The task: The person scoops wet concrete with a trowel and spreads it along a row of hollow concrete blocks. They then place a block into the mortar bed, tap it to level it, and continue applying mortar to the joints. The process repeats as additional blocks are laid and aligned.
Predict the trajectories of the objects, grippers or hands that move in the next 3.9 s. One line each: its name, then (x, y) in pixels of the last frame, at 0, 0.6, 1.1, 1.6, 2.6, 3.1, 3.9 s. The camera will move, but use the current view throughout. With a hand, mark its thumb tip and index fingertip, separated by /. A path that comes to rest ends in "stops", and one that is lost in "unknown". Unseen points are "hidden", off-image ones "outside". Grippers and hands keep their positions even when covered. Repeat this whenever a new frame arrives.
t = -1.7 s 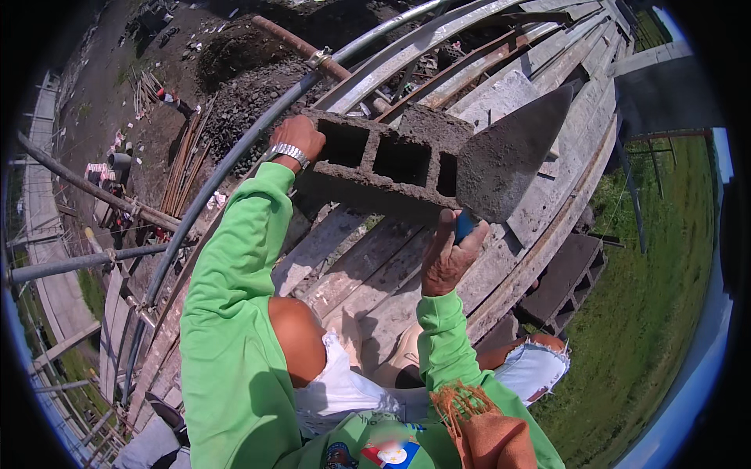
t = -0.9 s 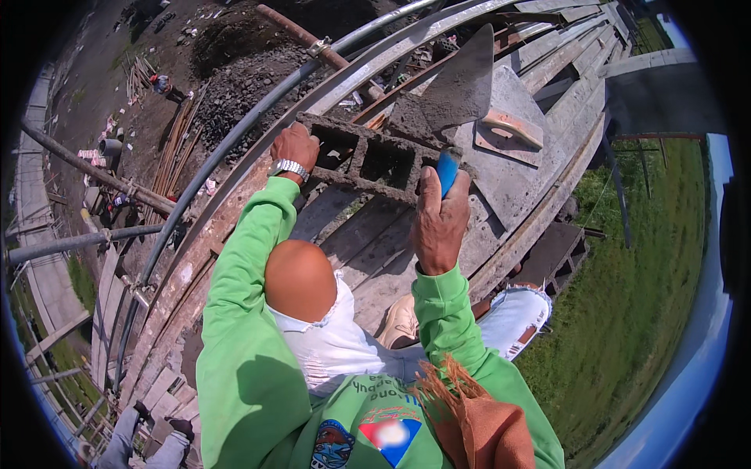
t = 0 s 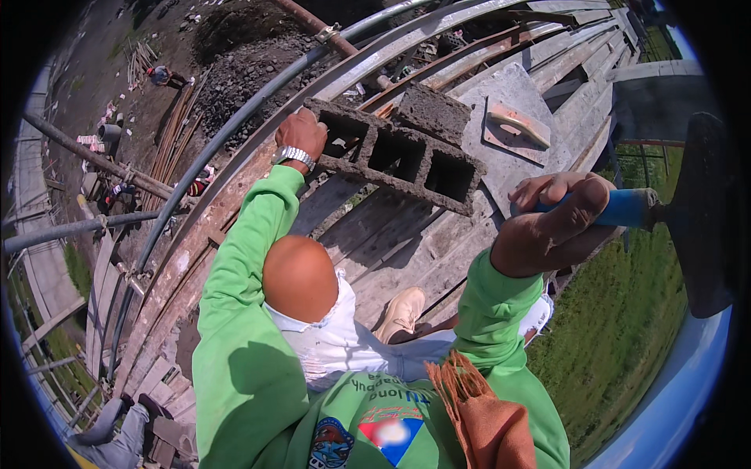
hollow concrete block: (397, 156) (383, 178) (378, 188) (380, 188) (381, 190) (394, 158) (398, 154)
trowel with blue handle: (686, 213) (463, 122) (462, 70) (428, 89) (426, 91) (565, 77) (715, 303)
left hand: (320, 126)/(306, 124) (303, 161)/(292, 162) (294, 182)/(285, 178) (292, 185)/(285, 182) (295, 183)/(285, 181) (319, 129)/(303, 129) (320, 127)/(305, 127)
right hand: (537, 164)/(535, 171) (470, 166)/(468, 183) (447, 141)/(454, 151) (427, 144)/(439, 161) (439, 141)/(449, 156) (526, 157)/(521, 159) (676, 308)/(674, 243)

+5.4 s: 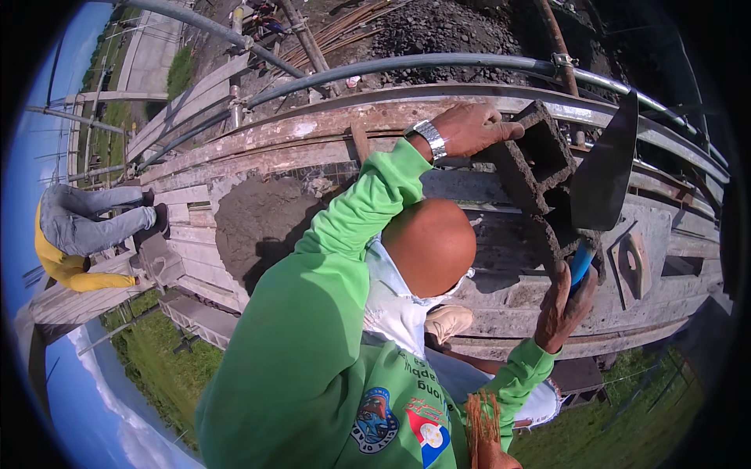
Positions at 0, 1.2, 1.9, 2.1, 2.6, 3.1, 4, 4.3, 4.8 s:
hollow concrete block: (549, 193) (558, 224) (502, 407) (460, 440) (362, 455) (333, 416) outside hidden (631, 460)
trowel with blue handle: (601, 188) hidden (346, 254) hidden hidden hidden hidden hidden hidden
left hand: (513, 142)/(483, 132) (328, 236)/(326, 233) (273, 252)/(269, 240) (258, 251)/(258, 236) (218, 234)/(227, 214) (271, 169)/(282, 160) (646, 450)/(617, 445) outside (638, 435)/(616, 435)
right hand: (564, 262)/(570, 261) (545, 258)/(546, 255) (478, 417)/(488, 413) (437, 447)/(449, 445) (341, 461)/(360, 461) (313, 421)/(306, 419) outside unknown

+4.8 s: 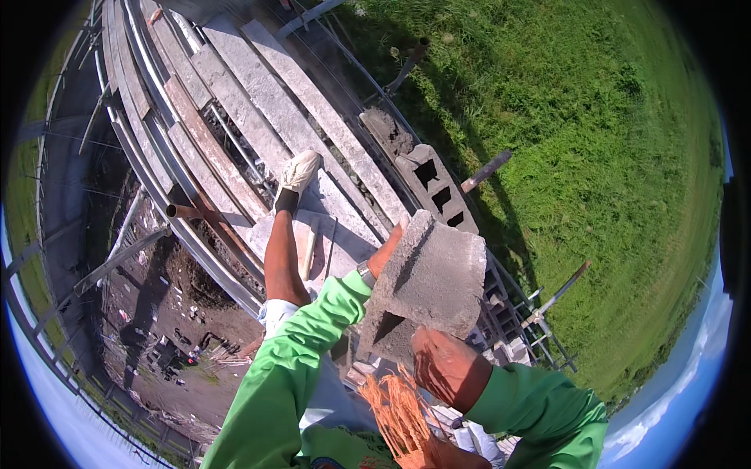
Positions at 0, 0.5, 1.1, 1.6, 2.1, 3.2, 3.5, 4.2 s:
hollow concrete block: (427, 287) (398, 254) (425, 120) (405, 107) (391, 115) (396, 118) (395, 121) (399, 124)
left hand: (407, 217)/(428, 228) (360, 194)/(390, 205) (368, 92)/(394, 90) (368, 91)/(390, 92) (377, 101)/(372, 116) (385, 115)/(376, 105) (382, 113)/(376, 106) (386, 114)/(385, 100)
right hand: (425, 362)/(421, 347) (398, 276)/(422, 265) (452, 122)/(459, 112) (426, 105)/(430, 96) (413, 116)/(414, 109) (407, 118)/(410, 114) (402, 121)/(415, 113) (402, 130)/(406, 133)

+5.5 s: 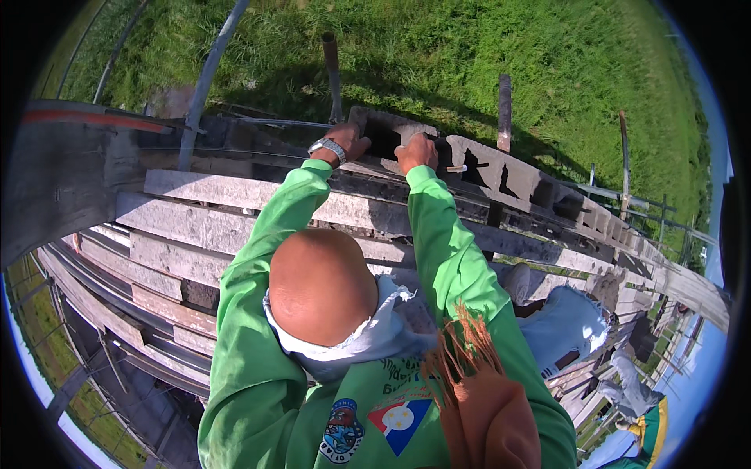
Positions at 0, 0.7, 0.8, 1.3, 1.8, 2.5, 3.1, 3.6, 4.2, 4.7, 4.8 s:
left hand: (369, 144)/(352, 142) (375, 144)/(351, 143) (377, 145)/(344, 149) (373, 145)/(343, 150) (372, 145)/(344, 149) (362, 148)/(342, 153) (359, 149)/(338, 154) stops
right hand: (402, 149)/(410, 146) (395, 149)/(413, 147) (400, 152)/(411, 150) (396, 155)/(412, 147) (392, 155)/(412, 147) (394, 158)/(416, 150) (412, 149)/(426, 139) (444, 151)/(450, 131) (404, 161)/(418, 146) (401, 161)/(418, 145) (408, 159)/(419, 143)

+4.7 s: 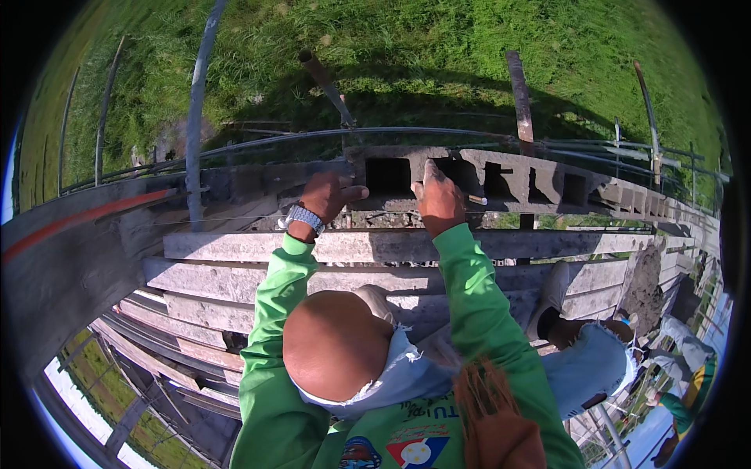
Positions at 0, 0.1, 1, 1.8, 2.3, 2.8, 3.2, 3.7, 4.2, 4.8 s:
left hand: (365, 190)/(348, 197) (363, 192)/(346, 197) (365, 177)/(351, 179) (340, 186)/(338, 178) (361, 286)/(345, 303) (361, 177)/(331, 159) (375, 183)/(347, 182) (371, 187)/(346, 186) (372, 185)/(343, 186) (359, 175)/(345, 190)
right hand: (413, 187)/(429, 164) (421, 185)/(430, 163) (414, 175)/(436, 172) (497, 229)/(498, 234) (399, 269)/(416, 264) (532, 292)/(546, 283) (592, 327)/(595, 307) (598, 322)/(602, 287) (598, 325)/(606, 287) (600, 320)/(608, 283)

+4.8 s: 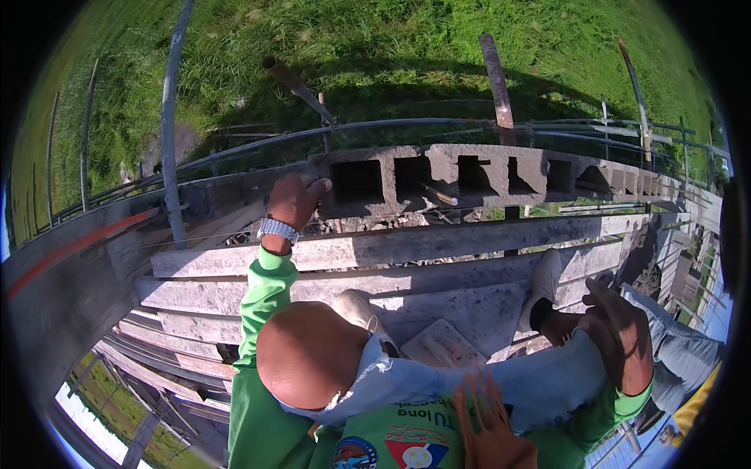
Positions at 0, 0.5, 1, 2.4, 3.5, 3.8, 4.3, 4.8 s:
left hand: (327, 181)/(315, 197) (291, 188)/(289, 192) (415, 386)/(440, 366) (454, 308)/(445, 273) (312, 224)/(288, 219) (327, 247)/(295, 251) (636, 461)/(621, 453) unknown
right hand: (587, 323)/(595, 283) (587, 326)/(597, 287) (577, 322)/(587, 284) (668, 397)/(688, 373) (597, 321)/(595, 309) (603, 315)/(600, 294) (636, 307)/(643, 263) (641, 319)/(632, 302)

